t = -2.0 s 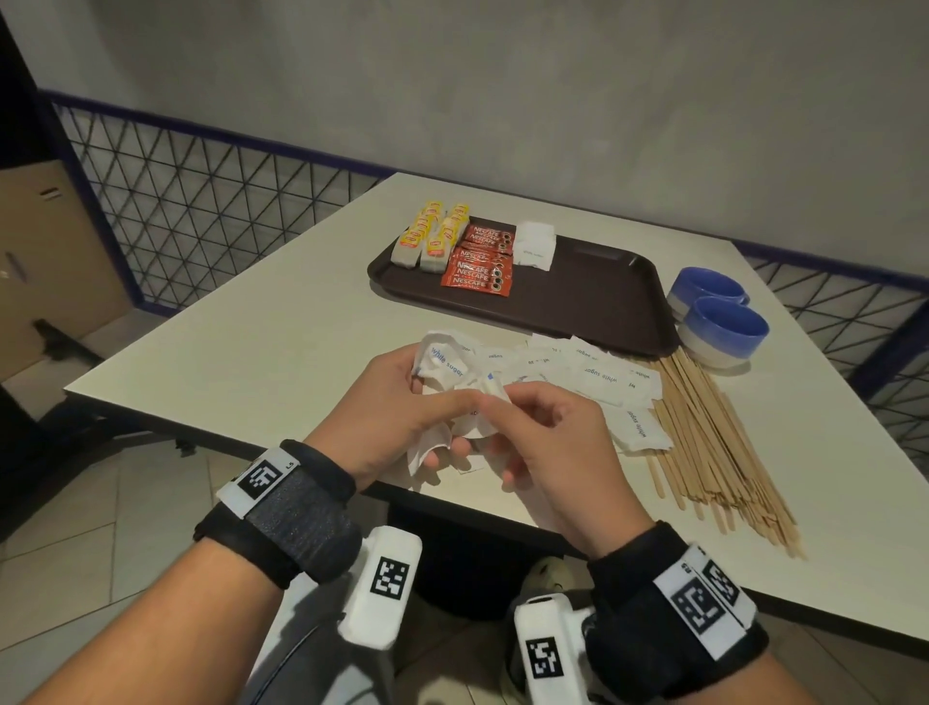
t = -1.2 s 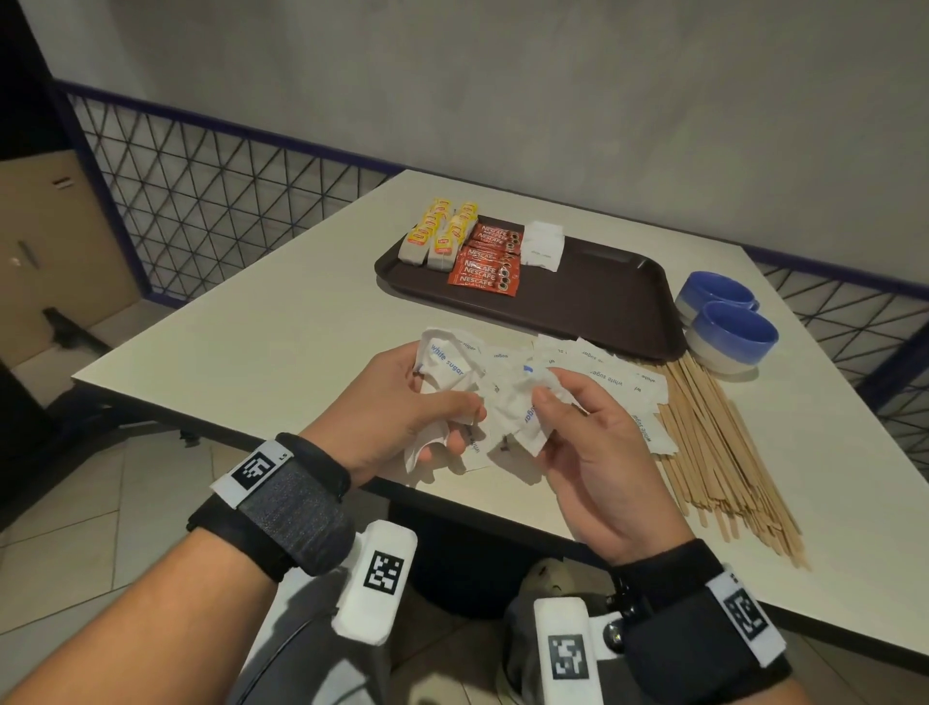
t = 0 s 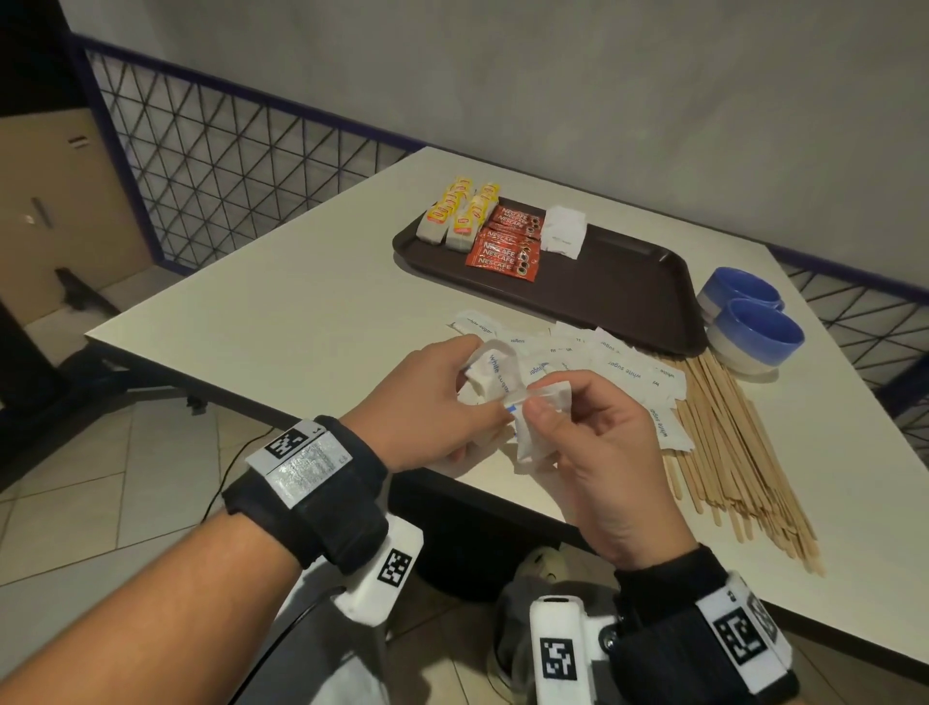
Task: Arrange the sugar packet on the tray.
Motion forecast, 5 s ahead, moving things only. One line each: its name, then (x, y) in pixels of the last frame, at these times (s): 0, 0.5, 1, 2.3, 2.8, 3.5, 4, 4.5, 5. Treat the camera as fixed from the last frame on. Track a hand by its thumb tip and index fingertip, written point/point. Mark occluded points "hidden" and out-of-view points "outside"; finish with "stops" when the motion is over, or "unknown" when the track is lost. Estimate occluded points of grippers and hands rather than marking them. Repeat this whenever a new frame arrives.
white sugar packet: (540, 424) (525, 397) (571, 393) (519, 388) (633, 165) hidden hidden hidden (557, 247)
small bunch of white sugar packets: (489, 375) (488, 396) (500, 388) (469, 358) (426, 354) hidden hidden (437, 351) (438, 361)
left hand: (517, 405)/(509, 379) (522, 433)/(514, 414) (491, 388)/(519, 355) (492, 380)/(502, 363) (440, 336)/(461, 346) unknown
right hand: (535, 405)/(531, 394) (510, 385)/(527, 366) (577, 370)/(567, 377) (530, 394)/(525, 381) (630, 169)/(638, 156) unknown

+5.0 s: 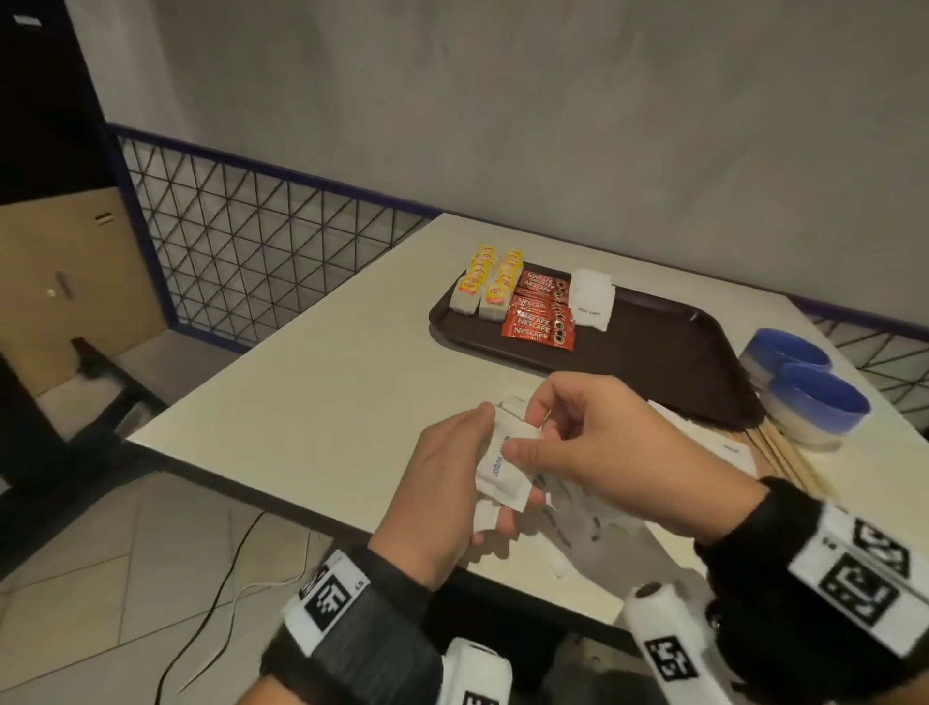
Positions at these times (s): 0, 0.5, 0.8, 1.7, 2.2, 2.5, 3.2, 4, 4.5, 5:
small bunch of white sugar packets: (507, 459) (539, 489) (572, 520) (619, 505) (639, 508) (632, 515) (619, 511) (693, 514) (652, 509) (680, 527)
left hand: (484, 404)/(534, 452) (515, 466)/(525, 483) (523, 472)/(549, 498) (523, 488)/(552, 447) (565, 514)/(581, 477) (555, 502)/(547, 485) (567, 494)/(553, 438) (536, 467)/(560, 458) (543, 478)/(574, 475) (576, 454)/(570, 493)
right hand: (499, 445)/(525, 431) (559, 475)/(569, 503) (576, 480)/(580, 503) (623, 489)/(618, 477) (598, 495)/(614, 443) (594, 499)/(594, 499) (596, 489)/(590, 485) (650, 469)/(639, 468) (620, 468)/(594, 474) (625, 477)/(607, 473)

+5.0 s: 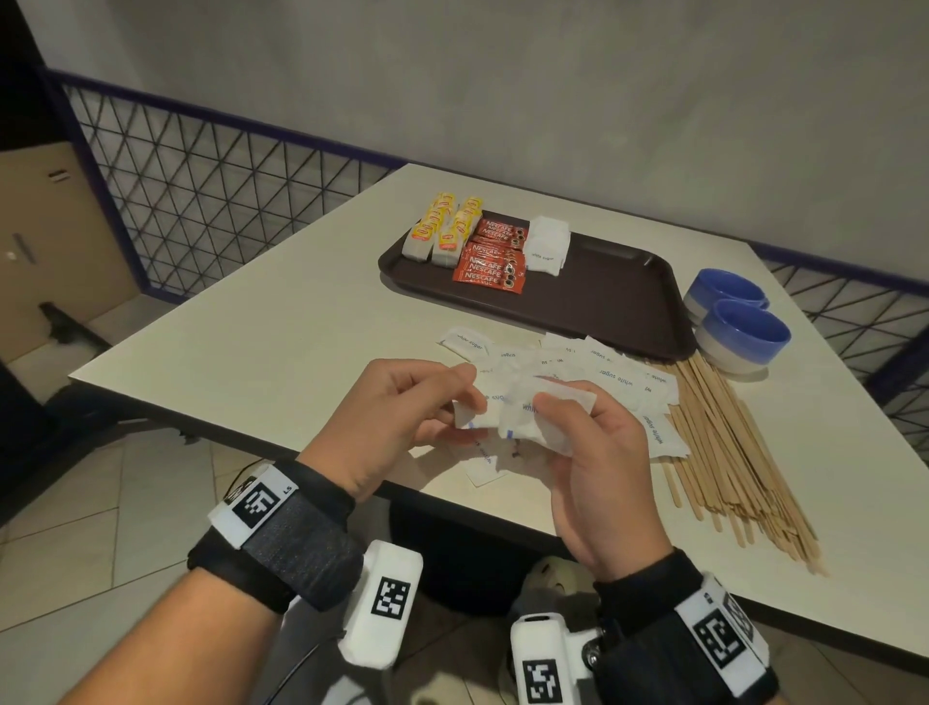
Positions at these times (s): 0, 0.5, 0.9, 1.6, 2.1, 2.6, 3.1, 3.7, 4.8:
small bunch of white sugar packets: (534, 411) (507, 410) (504, 412) (498, 410) (568, 239) (551, 264) stops
large bunch of white sugar packets: (620, 374) (620, 374) (620, 374) (620, 374) (620, 374) (620, 374) (620, 374) (620, 374) (596, 388)
left hand: (485, 373)/(484, 410) (483, 426)/(481, 358) (482, 415)/(490, 395) (474, 393)/(482, 404) (483, 379)/(472, 393) (472, 393)/(467, 409) (470, 398)/(474, 413) (484, 414)/(488, 401) (542, 483)/(524, 442)
right hand: (539, 397)/(524, 395) (514, 403)/(515, 389) (520, 400)/(518, 381) (512, 401)/(505, 401) (581, 242)/(581, 234) (567, 266)/(567, 264) (539, 286)/(558, 260) (614, 375)/(626, 355) (578, 401)/(568, 357)

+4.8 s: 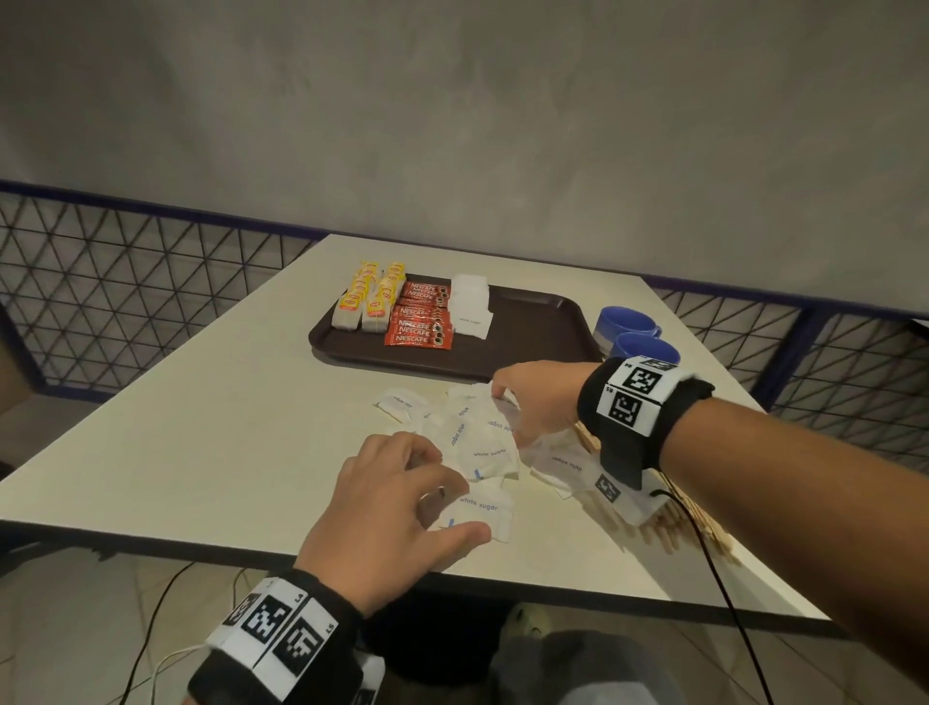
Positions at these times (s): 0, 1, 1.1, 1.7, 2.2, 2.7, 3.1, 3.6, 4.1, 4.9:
large bunch of white sugar packets: (530, 429) (529, 430) (528, 428) (518, 336) (380, 419) (384, 425) (377, 423) (376, 427) (381, 424) (384, 422)
white sugar packet: (563, 468) (563, 468) (563, 468) (563, 468) (563, 468) (560, 464) (558, 461) (555, 457) (427, 457) hidden
white sugar packet: hidden hidden hidden (553, 434) (553, 434) (553, 434) (553, 434) (553, 434) (553, 434) (572, 462)
left hand: (488, 533)/(469, 495) (471, 490)/(455, 458) (465, 485)/(444, 442) (444, 463)/(415, 417) (360, 382)/(400, 410) (389, 419)/(409, 431) (386, 419)/(403, 423) (395, 434)/(401, 416) (379, 410)/(405, 412) (401, 439)/(398, 414)
right hand: (514, 444)/(500, 405) (499, 441)/(499, 406) (500, 439)/(503, 408) (506, 340)/(527, 330) (390, 428)/(394, 429) (407, 470)/(430, 442) (548, 489)/(545, 434) (544, 475)/(546, 448) (407, 453)/(399, 463) (565, 483)/(571, 446)

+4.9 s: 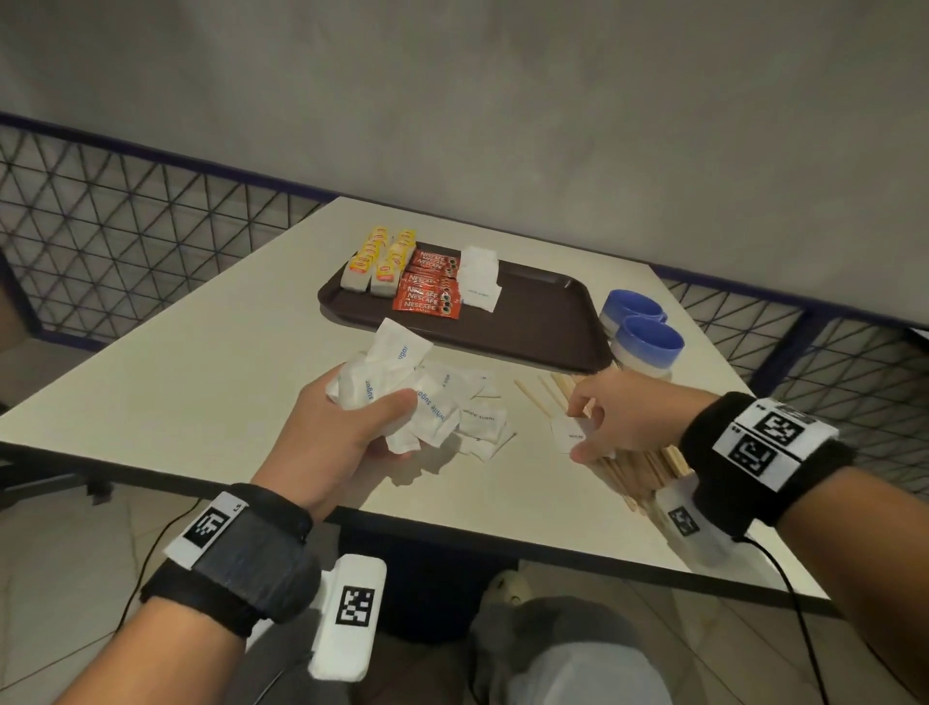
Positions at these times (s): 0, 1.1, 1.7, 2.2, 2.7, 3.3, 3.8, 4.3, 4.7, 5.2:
large bunch of white sugar packets: (392, 381) (411, 171) (440, 234) (401, 222) (393, 224) (408, 227) (409, 220) (403, 220) (388, 233) (391, 235)
white sugar packet: (572, 433) (483, 147) (488, 255) (478, 237) (482, 301) (472, 284) (472, 284) (472, 284) hidden hidden
white sugar packet: hidden hidden hidden (430, 227) (419, 228) (437, 233) (449, 238) (432, 233) (480, 290) (480, 307)
left hand: (409, 396)/(406, 374) (433, 177)/(433, 166) (463, 253)/(460, 234) (424, 232)/(417, 224) (412, 231)/(403, 227) (430, 236)/(421, 223) (437, 236)/(426, 218) (433, 224)/(435, 221) (415, 225)/(407, 233) (416, 238)/(407, 235)
right hand: (563, 453)/(571, 419) (487, 169)/(468, 146) (482, 252)/(474, 257) (490, 249)/(490, 245) (488, 302)/(497, 295) (454, 219)/(462, 225) (450, 255)/(447, 219) (429, 251)/(432, 214) (482, 288)/(476, 275) (485, 304)/(481, 294)

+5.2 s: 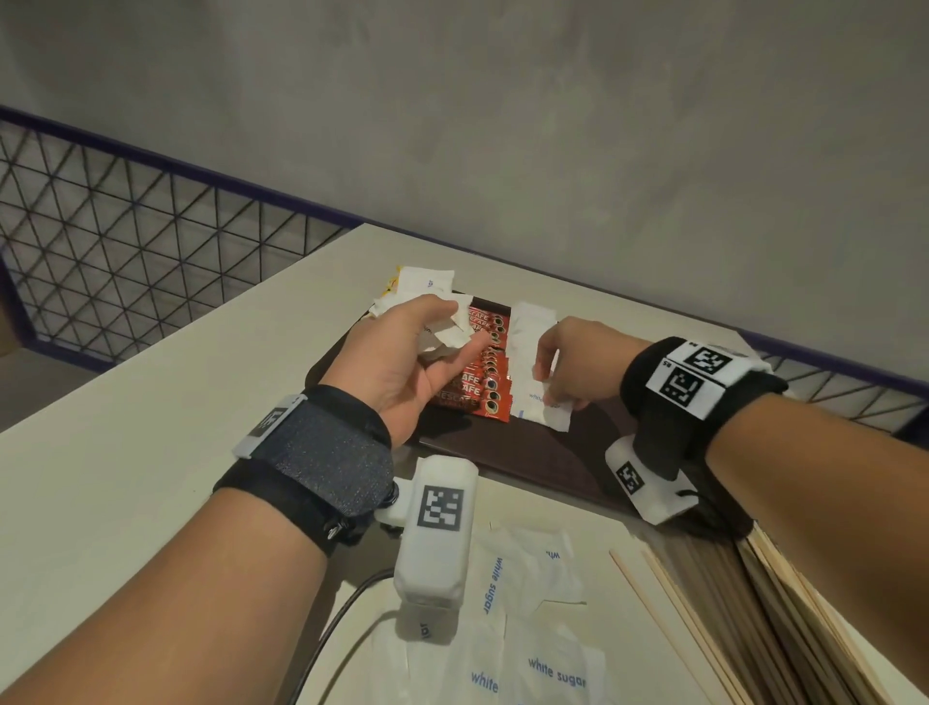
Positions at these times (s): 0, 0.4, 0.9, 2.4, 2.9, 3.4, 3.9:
large bunch of white sugar packets: (424, 301) (433, 304) (462, 307) (463, 320) (444, 311) (443, 320) (442, 325)
white sugar packet: hidden hidden hidden (534, 412) (516, 434) (587, 321) (579, 336)
left hand: (463, 310)/(448, 300) (469, 329)/(455, 308) (502, 331)/(490, 311) (504, 331)/(482, 329) (488, 320)/(465, 315) (484, 324)/(459, 314) (480, 327)/(459, 314)
right hand: (548, 397)/(542, 380) (536, 394)/(542, 386) (554, 341)/(535, 332) (546, 361)/(547, 355) (519, 438)/(529, 439) (603, 310)/(597, 316) (579, 330)/(587, 339)

